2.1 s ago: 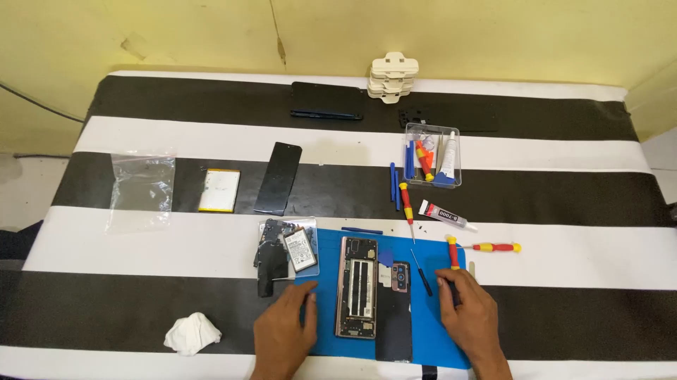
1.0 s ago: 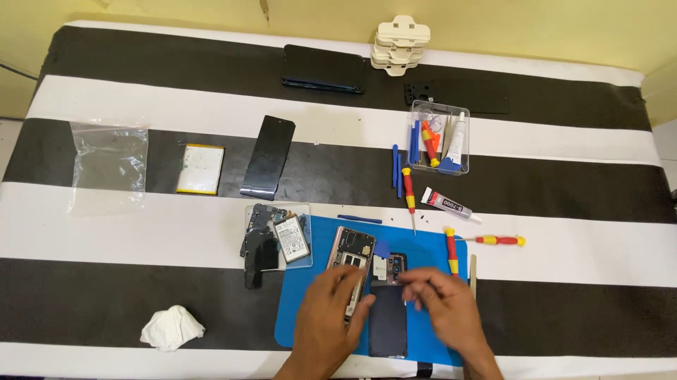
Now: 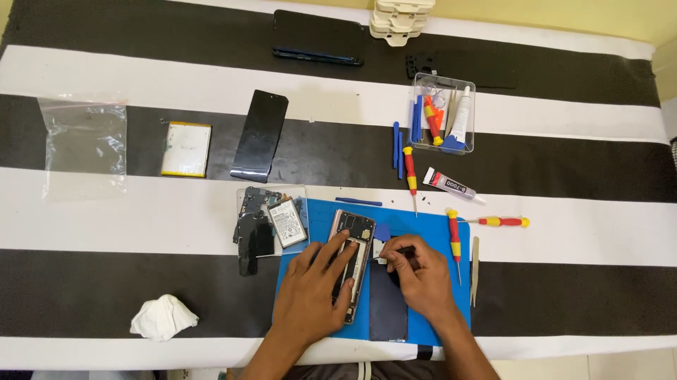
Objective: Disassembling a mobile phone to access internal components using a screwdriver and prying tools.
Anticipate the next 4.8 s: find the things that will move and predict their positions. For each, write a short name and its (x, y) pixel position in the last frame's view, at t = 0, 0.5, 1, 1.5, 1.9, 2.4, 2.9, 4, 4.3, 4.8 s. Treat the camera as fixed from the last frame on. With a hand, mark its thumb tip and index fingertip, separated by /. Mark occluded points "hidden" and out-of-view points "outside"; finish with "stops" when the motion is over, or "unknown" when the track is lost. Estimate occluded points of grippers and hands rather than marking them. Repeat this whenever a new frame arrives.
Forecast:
small black screwdriver: (400, 254) (398, 262) (396, 262) (396, 263) (396, 263) (394, 266) (395, 264) (395, 268) (392, 268) (395, 262)
right hand: (390, 251)/(387, 252) (382, 266)/(380, 262) (385, 262)/(384, 262) (383, 266)/(383, 266) (385, 262)/(384, 263) (381, 265)/(380, 266) (384, 263)/(382, 264) (379, 270)/(376, 271) (380, 268)/(377, 268) (389, 260)/(387, 261)

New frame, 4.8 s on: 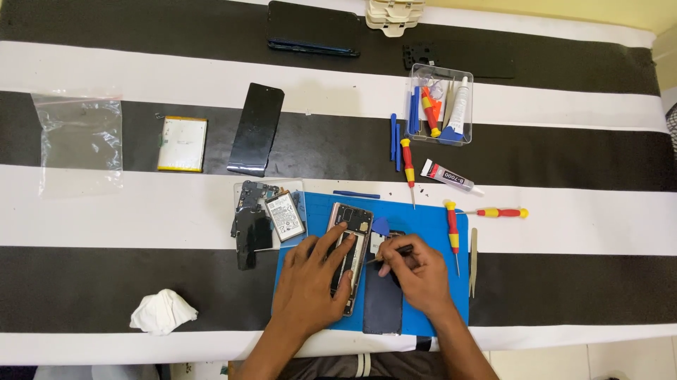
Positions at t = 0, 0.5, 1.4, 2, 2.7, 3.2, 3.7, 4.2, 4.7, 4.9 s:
small black screwdriver: (394, 253) (411, 246) (387, 272) (387, 270) (405, 265) (385, 262) (384, 264) (382, 270) (384, 265) (386, 264)
dark phone back cover with camera frame: (384, 286) (384, 286) (384, 286) (378, 294) (404, 290) stops
left hand: (350, 274)/(352, 237) (349, 274)/(352, 237) (350, 274)/(352, 237) (350, 275)/(352, 237) (349, 261)/(348, 235) (351, 256)/(347, 230) stops
right hand: (387, 252)/(385, 253) (407, 242)/(404, 244) (376, 273)/(375, 273) (373, 274)/(371, 275) (397, 262)/(397, 265) (372, 265)/(371, 266) (369, 265)/(368, 267) (366, 266)/(366, 271) (370, 266)/(370, 268) (371, 263)/(370, 269)

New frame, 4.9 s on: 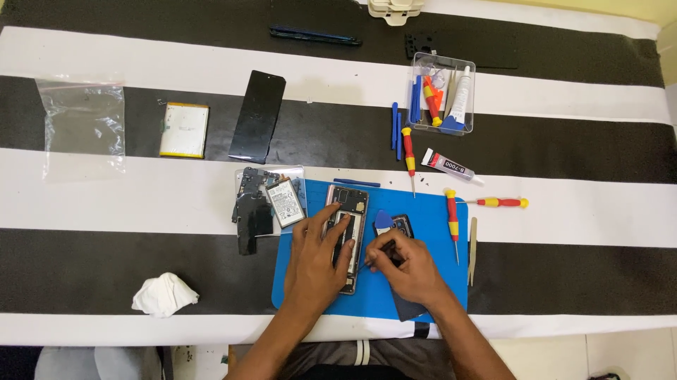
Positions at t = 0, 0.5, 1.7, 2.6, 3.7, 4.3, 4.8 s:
small black screwdriver: (384, 250) (384, 249) (383, 252) (381, 263) (379, 266) (379, 272) (378, 276)
right hand: (370, 249)/(368, 254) (372, 250)/(372, 255) (372, 251)/(371, 258) (370, 264)/(367, 269) (364, 270)/(364, 274) (364, 277)/(367, 278) (371, 274)/(373, 278)

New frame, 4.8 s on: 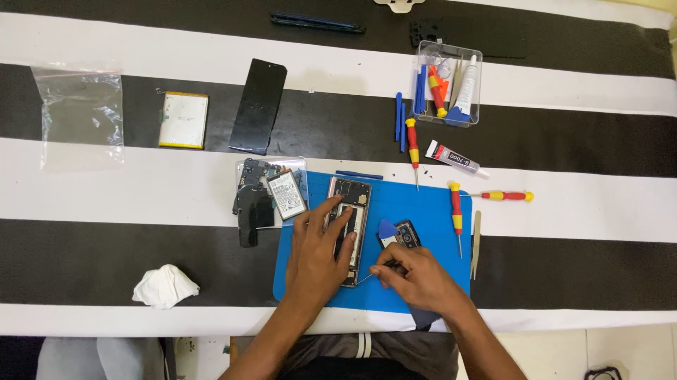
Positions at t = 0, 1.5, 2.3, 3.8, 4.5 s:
small black screwdriver: (381, 269) (382, 273) (386, 269) (415, 202) (415, 202)
left hand: (350, 233)/(351, 211) (351, 233)/(351, 210) (350, 234)/(352, 211) (343, 245)/(348, 217) (344, 245)/(348, 217)
right hand: (374, 268)/(375, 272) (376, 267)/(372, 275) (383, 263)/(382, 269) (367, 286)/(363, 281) (370, 275)/(367, 283)

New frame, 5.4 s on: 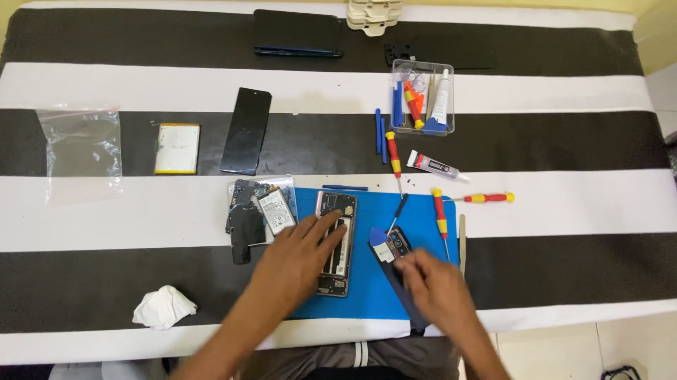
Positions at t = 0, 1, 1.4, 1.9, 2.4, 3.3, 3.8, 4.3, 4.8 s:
opened phone body: (335, 244) (330, 286) (314, 287) (319, 280) (326, 270) (335, 270) stops
small black screwdriver: (399, 210) (399, 210) (399, 210) (399, 210) (399, 210) (399, 210) (399, 221) (395, 236) (389, 240)
red and yellow screwdriver: (441, 220) (441, 220) (441, 220) (450, 210) (453, 212) (440, 207) (429, 199) stops
left hand: (314, 258)/(345, 225) (310, 268)/(304, 266) (304, 280)/(300, 273) (308, 275)/(302, 266) (312, 261)/(310, 263) (341, 296)/(324, 248) stops
right hand: (401, 266)/(400, 272) (346, 292)/(352, 279) (426, 233)/(430, 212) (441, 222)/(451, 202) (447, 222)/(455, 211) (445, 210)/(466, 178) (405, 219)/(398, 218) (397, 242)/(389, 233) (383, 243)/(383, 234)

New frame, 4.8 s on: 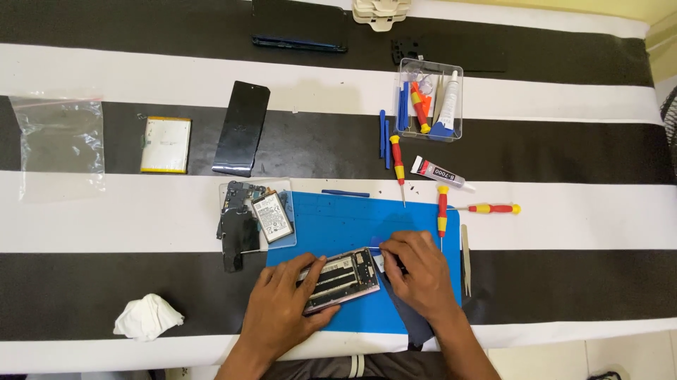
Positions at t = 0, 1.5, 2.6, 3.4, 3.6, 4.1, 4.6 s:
small black screwdriver: (389, 251) (389, 251) (389, 250) (371, 250) (388, 247) (388, 249) (391, 261)
right hand: (383, 254)/(383, 244) (374, 248)/(371, 244) (372, 247)/(371, 244) (355, 252)/(354, 249) (374, 247)/(373, 248) (374, 247)/(373, 246) (377, 262)/(379, 257)

